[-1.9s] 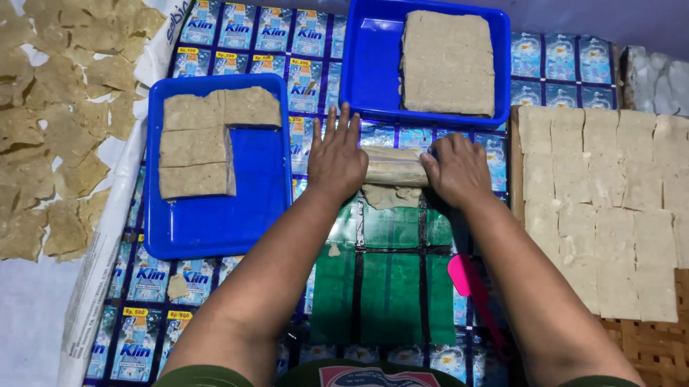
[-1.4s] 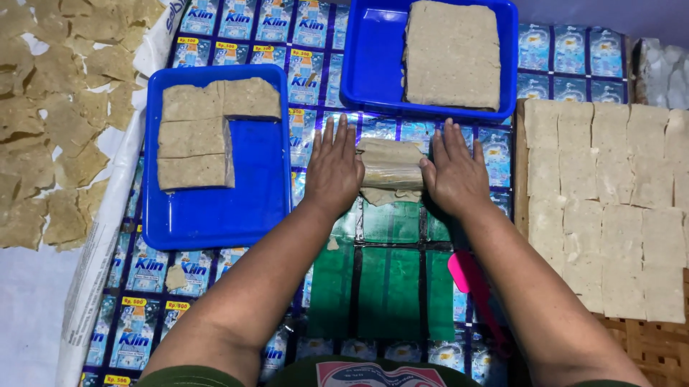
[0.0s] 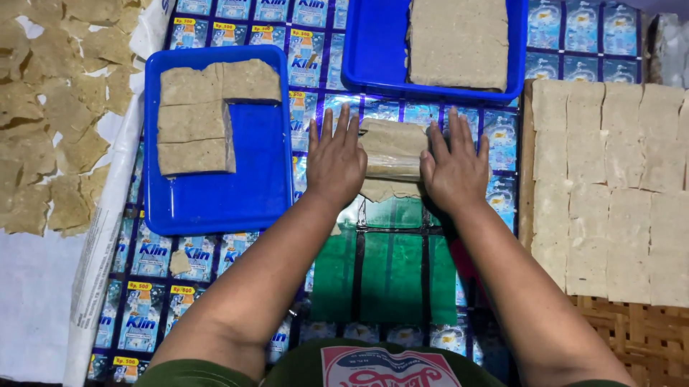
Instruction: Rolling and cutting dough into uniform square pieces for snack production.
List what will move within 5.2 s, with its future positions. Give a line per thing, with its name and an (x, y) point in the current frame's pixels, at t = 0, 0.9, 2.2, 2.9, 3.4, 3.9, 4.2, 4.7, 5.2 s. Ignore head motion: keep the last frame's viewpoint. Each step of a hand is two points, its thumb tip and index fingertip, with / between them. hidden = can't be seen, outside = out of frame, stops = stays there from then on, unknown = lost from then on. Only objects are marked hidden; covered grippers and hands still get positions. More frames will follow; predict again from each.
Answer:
wooden rolling pin: (393, 167) (394, 196) (384, 177) (393, 202) (403, 202) (399, 222) (395, 198) (390, 171) (394, 206)
pink plastic spatula: (465, 267) (465, 267) (465, 267) (465, 267) (465, 267) (465, 267) (465, 267) (465, 267) (475, 280)
left hand: (358, 146)/(356, 117) (360, 179)/(353, 150) (351, 123)/(333, 91) (361, 193)/(355, 163) (375, 192)/(364, 164) (368, 232)/(359, 199) (371, 173)/(358, 144) (359, 117)/(340, 80) (371, 222)/(368, 185)
right hand: (426, 152)/(433, 125) (429, 183)/(448, 151) (419, 127)/(441, 94) (426, 192)/(441, 162) (436, 194)/(457, 165) (425, 231)/(452, 200) (423, 174)/(442, 145) (424, 115)/(447, 81) (445, 207)/(462, 176)

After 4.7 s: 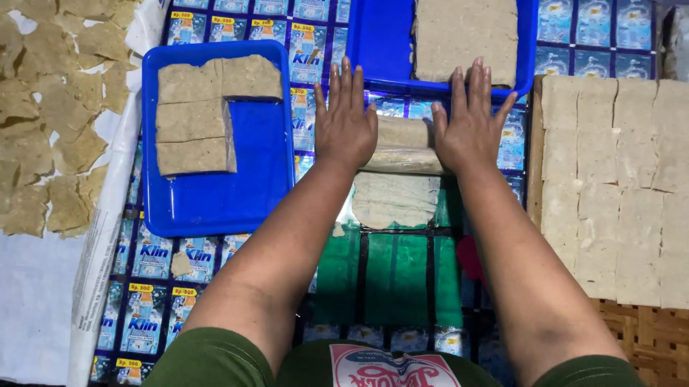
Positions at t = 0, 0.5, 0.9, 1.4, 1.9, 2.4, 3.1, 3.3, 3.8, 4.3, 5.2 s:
wooden rolling pin: (402, 160) (405, 194) (343, 153) (348, 167) (344, 173) stops
pink plastic spatula: (472, 264) (481, 268) (487, 270) (397, 253) (385, 219) (390, 197) (388, 253) (389, 243) (383, 191) (398, 172) (431, 153)
rolled dough sheet: (397, 181) (397, 181) (397, 181) (397, 181) (397, 181) (397, 181) (397, 181) (397, 181) (397, 181) (407, 163) (399, 172)
left hand: (372, 105)/(354, 68) (381, 210)/(379, 173) (355, 219)/(328, 190) (351, 238)/(362, 212) (351, 243)/(354, 219) stops
right hand: (437, 104)/(461, 69) (456, 196)/(473, 165) (484, 289)/(502, 270) (396, 253)/(403, 253) (385, 220)/(393, 222) (391, 214)/(395, 199) (407, 267)/(387, 247) (406, 256)/(390, 235) (396, 204)/(381, 181) (396, 190)/(399, 182) (410, 170)/(414, 159)

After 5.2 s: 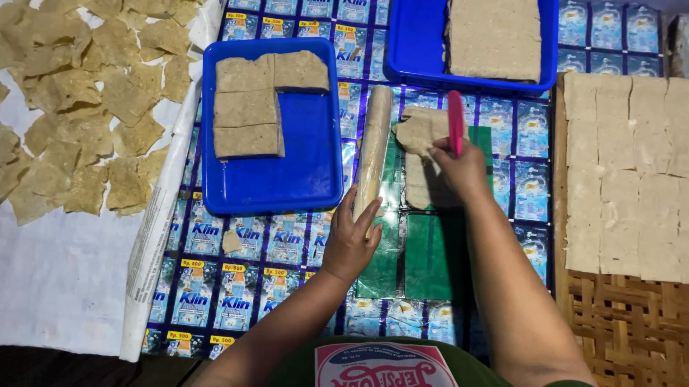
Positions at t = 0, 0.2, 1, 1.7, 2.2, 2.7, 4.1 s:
wooden rolling pin: (372, 155) (372, 156) (371, 155) (372, 159) (377, 149) (418, 206) (416, 187)
pink plastic spatula: (456, 137) (407, 142) (478, 187) (476, 203) (523, 236) hidden (514, 230)
rolled dough sheet: (428, 153) (438, 138) (432, 158) (430, 166) stops
left hand: (377, 224)/(380, 198) (378, 223)/(380, 198) (375, 224)/(379, 199) (377, 226)/(381, 202) (370, 218)/(378, 187) (385, 236)/(391, 198) (383, 149)/(375, 124)
right hand: (433, 156)/(437, 146) (410, 157)/(413, 144) (456, 206)/(456, 201) (466, 214)/(470, 210) (501, 250)/(528, 238) (473, 228)/(476, 168) (452, 158)/(468, 132)

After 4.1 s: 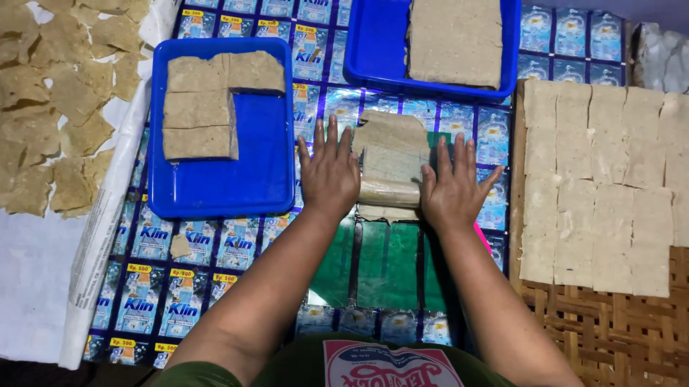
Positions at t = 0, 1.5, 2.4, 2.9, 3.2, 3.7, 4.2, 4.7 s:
wooden rolling pin: (389, 193) (395, 160) (347, 152) (339, 168) (331, 174) stops
pink plastic spatula: (483, 241) hidden (503, 252) (438, 245) (438, 238) (436, 205) (429, 184) (381, 239)
left hand: (354, 155)/(347, 129) (368, 101)/(348, 75) (338, 223)/(341, 198) (344, 249)/(346, 225) (364, 268)/(364, 239) (362, 265)/(363, 236) stops
right hand: (424, 166)/(441, 140) (431, 105)/(451, 80) (489, 282)/(504, 271) (436, 259)/(444, 261) (436, 252)/(442, 253) (435, 219)/(441, 220) (427, 193)/(436, 193) (378, 253)/(386, 249)

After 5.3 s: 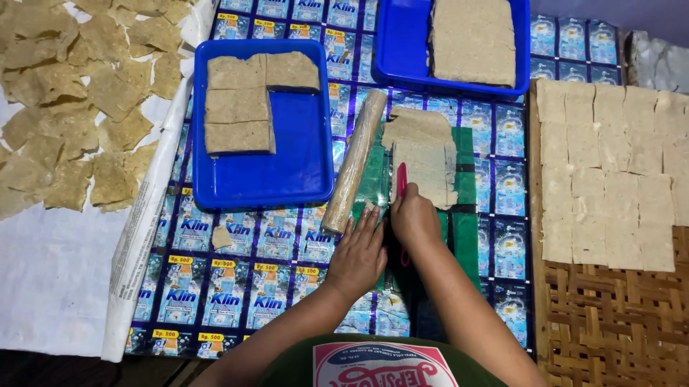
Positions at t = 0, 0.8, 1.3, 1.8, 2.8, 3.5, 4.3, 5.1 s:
pink plastic spatula: (402, 189) (487, 200) (467, 200) (427, 201) (476, 169) (425, 166) (475, 202) (468, 199)
right hand: (401, 200)/(407, 200) (495, 205)/(494, 206) (477, 204)/(476, 204) (440, 209)/(436, 206) (487, 172)/(488, 175) (429, 171)/(430, 168) (476, 209)/(468, 203) (468, 216)/(474, 218)

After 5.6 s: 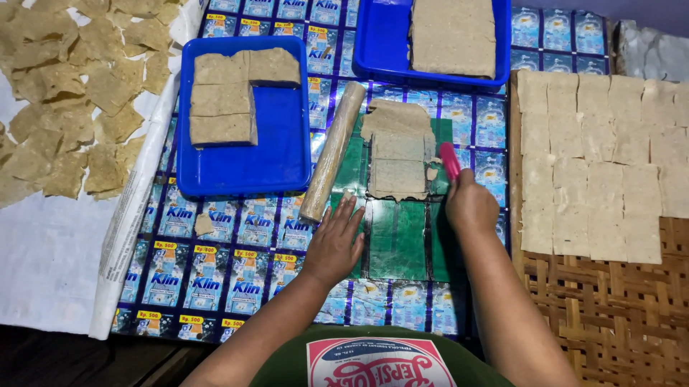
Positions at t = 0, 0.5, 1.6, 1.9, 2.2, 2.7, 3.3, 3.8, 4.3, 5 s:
pink plastic spatula: (452, 169) (435, 223) (396, 217) (400, 219) (450, 213) (440, 176) (444, 209) (460, 195) (472, 216) (483, 213)
cut square dough piece: (397, 177) (397, 177) (397, 177) (397, 177) (397, 177) (410, 164) (377, 151) (443, 210) (579, 285) outside
left hand: (362, 234)/(364, 207) (362, 233)/(364, 206) (362, 233)/(364, 206) (360, 234)/(362, 206) (376, 216)/(381, 198) (407, 177)/(404, 170) (378, 153)/(375, 150) (425, 189)/(424, 189) (508, 262)/(487, 284) (495, 264)/(496, 266)
right hand: (454, 183)/(462, 186) (429, 228)/(429, 239) (397, 230)/(402, 233) (408, 238)/(406, 227) (463, 225)/(446, 214) (448, 175)/(454, 183) (419, 197)/(413, 185) (478, 212)/(465, 207) (597, 288)/(587, 274) outside

